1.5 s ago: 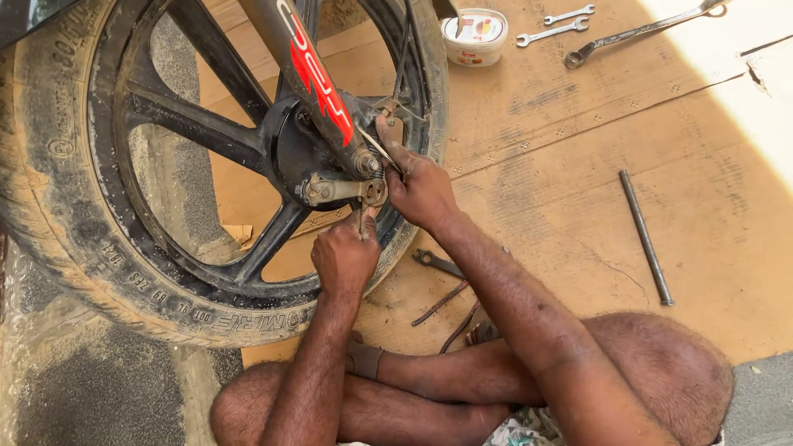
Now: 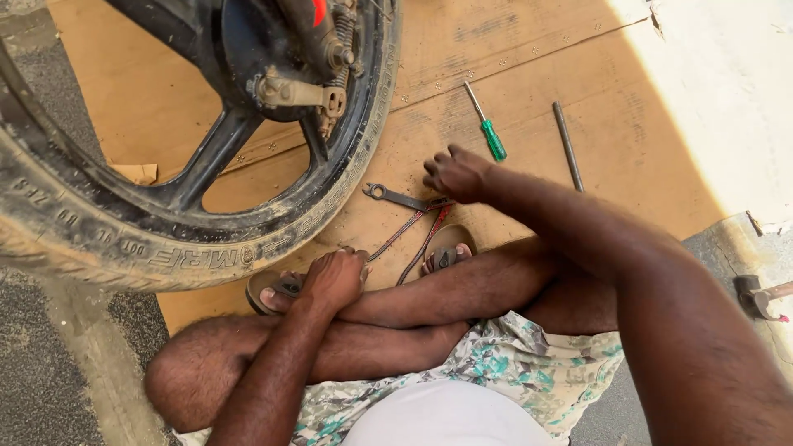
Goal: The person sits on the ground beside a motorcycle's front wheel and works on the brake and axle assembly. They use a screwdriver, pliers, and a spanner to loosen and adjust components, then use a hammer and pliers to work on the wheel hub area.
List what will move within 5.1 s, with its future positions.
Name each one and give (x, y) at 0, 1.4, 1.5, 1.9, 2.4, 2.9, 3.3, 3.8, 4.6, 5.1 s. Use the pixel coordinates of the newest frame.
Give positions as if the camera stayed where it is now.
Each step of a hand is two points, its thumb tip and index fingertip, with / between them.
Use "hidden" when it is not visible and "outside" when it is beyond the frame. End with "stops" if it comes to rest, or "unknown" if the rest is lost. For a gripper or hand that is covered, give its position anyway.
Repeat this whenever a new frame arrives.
red water-pump pliers: (421, 229) (501, 128) (505, 127) (516, 130) (508, 124) (550, 101) stops
flat dark spanner: (399, 198) (402, 195) (405, 197) (418, 171) (439, 154) (467, 144) (465, 146) (502, 123) stops
left hand: (367, 269)/(359, 267) (395, 209)/(382, 202) (397, 211)/(382, 202) (424, 188)/(411, 185) (382, 260)/(379, 251) (355, 276)/(349, 263) (356, 286)/(347, 277) (352, 293)/(345, 280) (364, 277)/(356, 265) (365, 273)/(355, 263)
right hand: (440, 185)/(440, 178) (478, 145)/(479, 131) (478, 149)/(480, 132) (504, 128)/(503, 121) (495, 120)/(510, 108) (461, 163)/(474, 152) (458, 159)/(475, 146) (444, 114)/(451, 111) (396, 1)/(387, 14) (360, 30)/(379, 15)

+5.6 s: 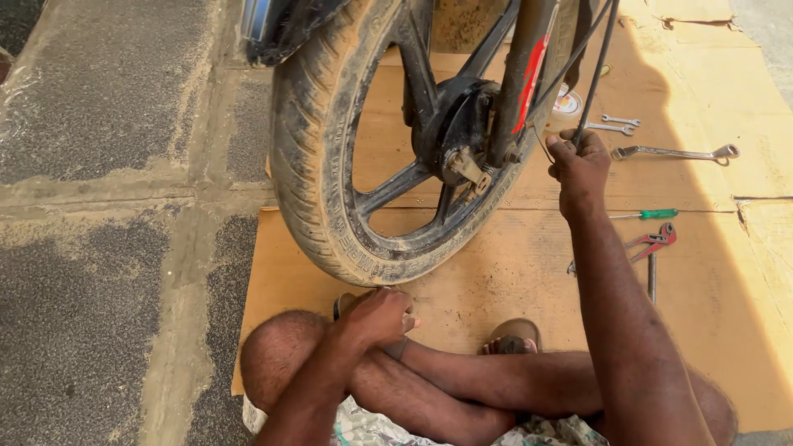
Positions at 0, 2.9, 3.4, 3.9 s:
yellow and black pliers: hidden (273, 103) (63, 309) (336, 429)
right hand: (550, 137)/(562, 135) (279, 149)/(283, 140) (119, 296)/(136, 315) (391, 421)/(377, 433)

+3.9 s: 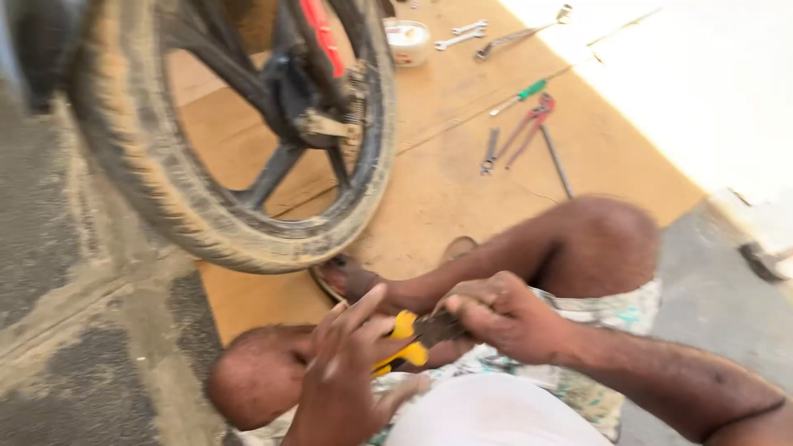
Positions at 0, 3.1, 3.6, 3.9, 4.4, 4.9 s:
yellow and black pliers: (409, 339) (420, 150) (423, 143) (427, 138) stops
left hand: (426, 382)/(387, 321) (439, 167)/(421, 162) (442, 162)/(417, 157) (429, 164)/(413, 161) (439, 153)/(417, 149) (440, 173)/(405, 167)

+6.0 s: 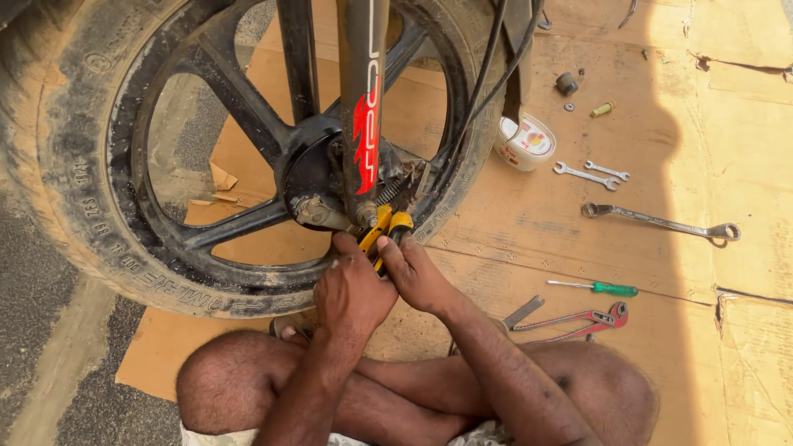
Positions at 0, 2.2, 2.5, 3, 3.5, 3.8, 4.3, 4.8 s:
claw hammer: hidden outside (710, 323) (472, 201) (478, 207) (504, 222) (516, 215) (529, 242)
left hand: (388, 256)/(348, 249) (398, 266)/(375, 261) (395, 264)/(384, 263) (385, 266)/(373, 266) stops
right hand: (383, 238)/(380, 248) outside (707, 379)/(690, 306) (484, 232)/(467, 186) (500, 227)/(492, 189) (510, 232)/(498, 205) (515, 252)/(519, 221) (518, 263)/(525, 227)

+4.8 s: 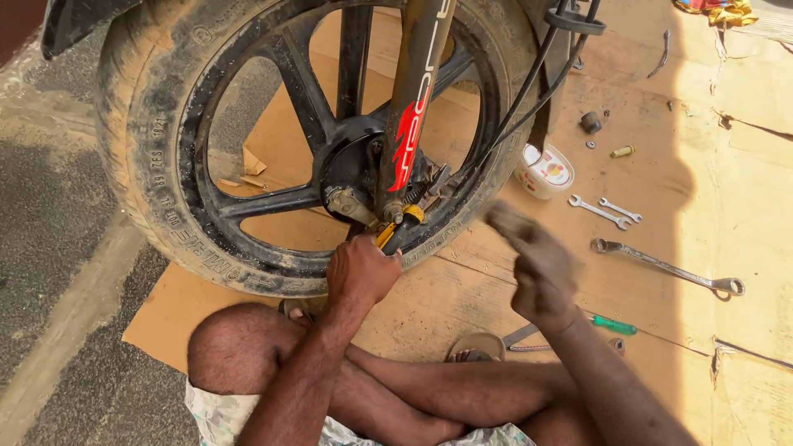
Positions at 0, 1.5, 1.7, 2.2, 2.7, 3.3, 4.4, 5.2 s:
yellow and black pliers: (410, 216) (408, 243) (408, 239) (404, 240) (403, 231) (399, 249) (399, 232) (394, 237)
claw hammer: (530, 248) (524, 233) (508, 248) (501, 244) (488, 247) (483, 240) (470, 243) (472, 239)
left hand: (399, 253)/(380, 254) (373, 273)/(360, 259) (371, 278)/(361, 261) (359, 257)/(348, 248) (368, 268)/(361, 265) (373, 298)/(358, 287) (366, 272)/(356, 268) (366, 274)/(356, 268)
right hand: (516, 267)/(528, 233) (523, 257)/(534, 261) (510, 266)/(518, 264) (505, 269)/(512, 268) (497, 272)/(499, 272) (490, 269)/(490, 263) (479, 272)/(480, 269) (486, 272)/(495, 260)

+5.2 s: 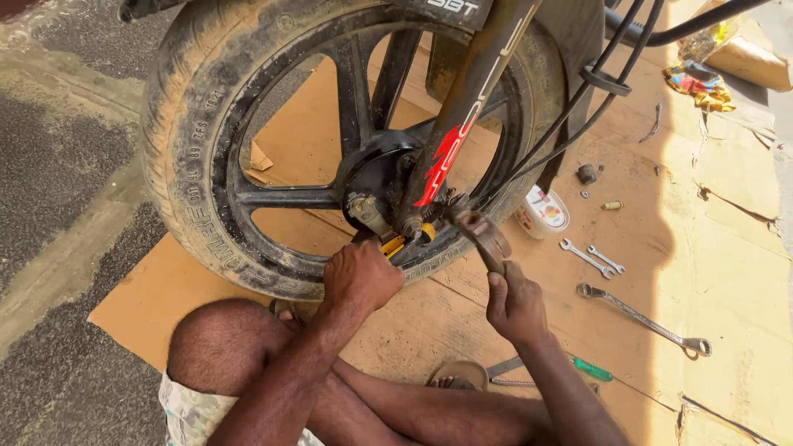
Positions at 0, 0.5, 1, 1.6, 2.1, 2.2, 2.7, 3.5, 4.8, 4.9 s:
yellow and black pliers: (419, 234) (421, 229) (419, 229) (418, 228) (418, 227) (419, 225) (418, 222) (417, 236) (445, 271) (445, 270)
claw hammer: (487, 248) (627, 323) (493, 235) (473, 236) (554, 249) (517, 267) (649, 251) (551, 288) (524, 321) (524, 321)
left hand: (388, 265)/(376, 259) (384, 261)/(375, 258) (387, 260)/(376, 258) (390, 261)/(376, 262) (386, 260)/(376, 258) (388, 260)/(377, 259) (395, 257)/(378, 251) (390, 265)/(378, 261) (443, 313)/(417, 262) (443, 311)/(423, 258)
right hand: (498, 280)/(506, 271) (575, 310)/(554, 288) (505, 274)/(503, 268) (493, 264)/(497, 261) (517, 269)/(515, 266) (508, 276)/(505, 268) (647, 272)/(621, 261) (531, 299)/(512, 285) (430, 302)/(428, 280) (425, 291)/(416, 297)

